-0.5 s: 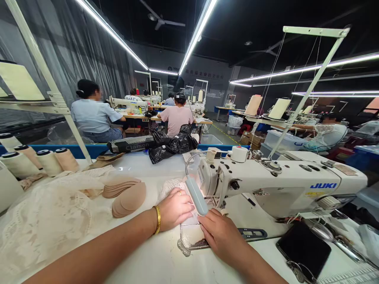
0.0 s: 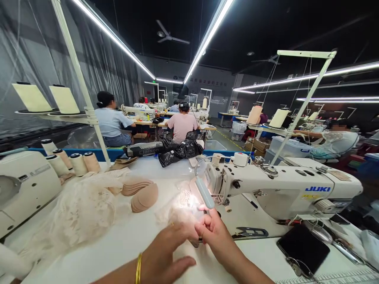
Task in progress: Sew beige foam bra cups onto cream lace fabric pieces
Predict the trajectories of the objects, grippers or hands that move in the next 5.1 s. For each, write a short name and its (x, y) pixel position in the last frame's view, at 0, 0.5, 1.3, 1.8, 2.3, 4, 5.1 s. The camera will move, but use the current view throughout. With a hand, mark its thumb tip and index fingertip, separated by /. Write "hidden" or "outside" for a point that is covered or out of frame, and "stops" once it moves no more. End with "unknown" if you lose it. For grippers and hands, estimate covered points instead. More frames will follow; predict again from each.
beige foam cup with cream lace: (182, 211) (184, 257) (188, 261) (184, 257) (203, 238) (204, 234) (203, 224)
left hand: (194, 259)/(198, 245) (177, 242)/(181, 234) (180, 242)/(186, 233) (182, 231)/(189, 233) (189, 247)/(191, 253) (188, 231)/(194, 233) (193, 231)/(196, 228)
right hand: (196, 222)/(197, 210) (200, 264)/(196, 245) (202, 267)/(205, 235) unknown

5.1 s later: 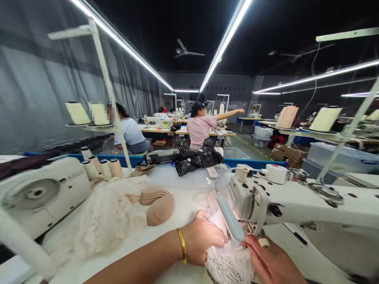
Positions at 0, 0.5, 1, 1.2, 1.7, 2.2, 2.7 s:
beige foam cup with cream lace: (226, 251) (216, 224) (222, 241) (226, 241) (224, 240) (224, 239) (223, 234)
left hand: (214, 258)/(217, 254) (222, 237)/(210, 234) (217, 267)/(221, 257) (213, 253)/(223, 256) (215, 242)/(227, 248) (212, 237)/(225, 244) (213, 237)/(226, 245)

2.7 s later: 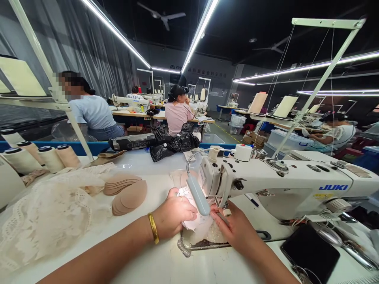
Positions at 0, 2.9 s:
beige foam cup with cream lace: (194, 215) (178, 215)
left hand: (185, 219)/(196, 224) (159, 227)/(157, 219)
right hand: (215, 212)/(210, 214) (205, 228)/(201, 226)

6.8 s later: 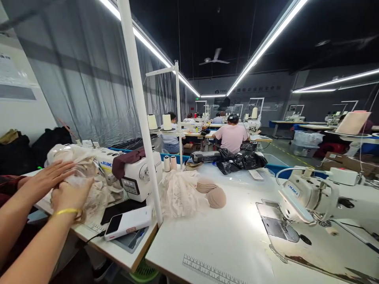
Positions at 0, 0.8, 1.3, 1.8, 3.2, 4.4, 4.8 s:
bundle of sewn cream lace pieces: (80, 177) (102, 184) hidden hidden hidden hidden hidden
cream lace fabric piece: hidden (237, 246) outside (259, 259) (258, 263) (299, 277) outside
black thread snips: outside outside outside (362, 267) (293, 253) outside outside
left hand: (97, 182)/(82, 182) (217, 240)/(225, 217) unknown
right hand: (195, 248)/(193, 242) (263, 258)/(252, 259) outside outside/(369, 262) (322, 266)/(310, 251) (334, 269)/(320, 255) (312, 272)/(312, 273)

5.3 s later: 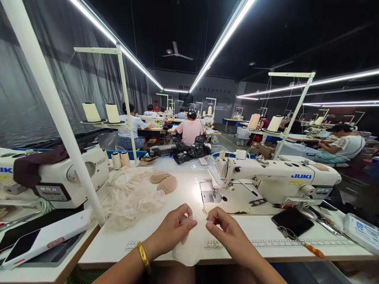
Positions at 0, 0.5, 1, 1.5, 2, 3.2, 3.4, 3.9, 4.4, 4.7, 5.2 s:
cream lace fabric piece: (192, 241) (199, 218) (203, 215) (209, 222) (204, 221) (207, 205) (208, 203) (208, 205) (208, 203) stops
beige foam bra cup: (169, 185) (177, 184) (185, 183) (199, 209) (203, 226) (206, 207) (207, 205) (210, 206) (210, 205) stops
left hand: (198, 220)/(190, 222) (181, 193)/(184, 185) (183, 182)/(182, 182) (196, 204)/(188, 210) (204, 214)/(206, 207) (202, 202)/(201, 207) (204, 201)/(202, 206) (207, 201)/(206, 207) (211, 200)/(208, 205) (211, 199)/(209, 204) (213, 197)/(212, 202)
right hand: (207, 222)/(212, 226) (208, 199)/(212, 207) (210, 198)/(211, 203) (212, 200)/(212, 196) (215, 207)/(207, 192) (215, 203)/(214, 209) (219, 202)/(213, 207) (222, 205)/(213, 207) (223, 204)/(217, 208) (223, 205)/(217, 209) (223, 204)/(217, 205)

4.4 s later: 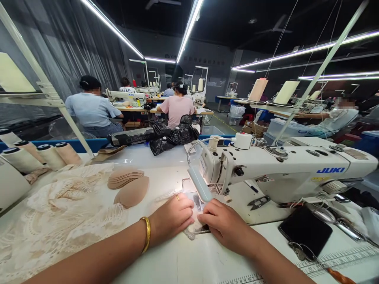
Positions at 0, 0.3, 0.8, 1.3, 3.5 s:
cream lace fabric piece: (189, 219) (190, 215) (191, 212) (191, 207) (171, 277)
beige foam bra cup: (192, 223) (193, 221) (196, 218) (197, 215) (183, 277)
left hand: (193, 217)/(188, 224) (194, 215)/(191, 220) (196, 211)/(195, 216) (199, 206)/(200, 208) outside/(179, 245)
right hand: (211, 219)/(202, 226) (212, 220)/(202, 227) (212, 216)/(203, 220) (213, 212)/(205, 215) (206, 280)/(202, 227)

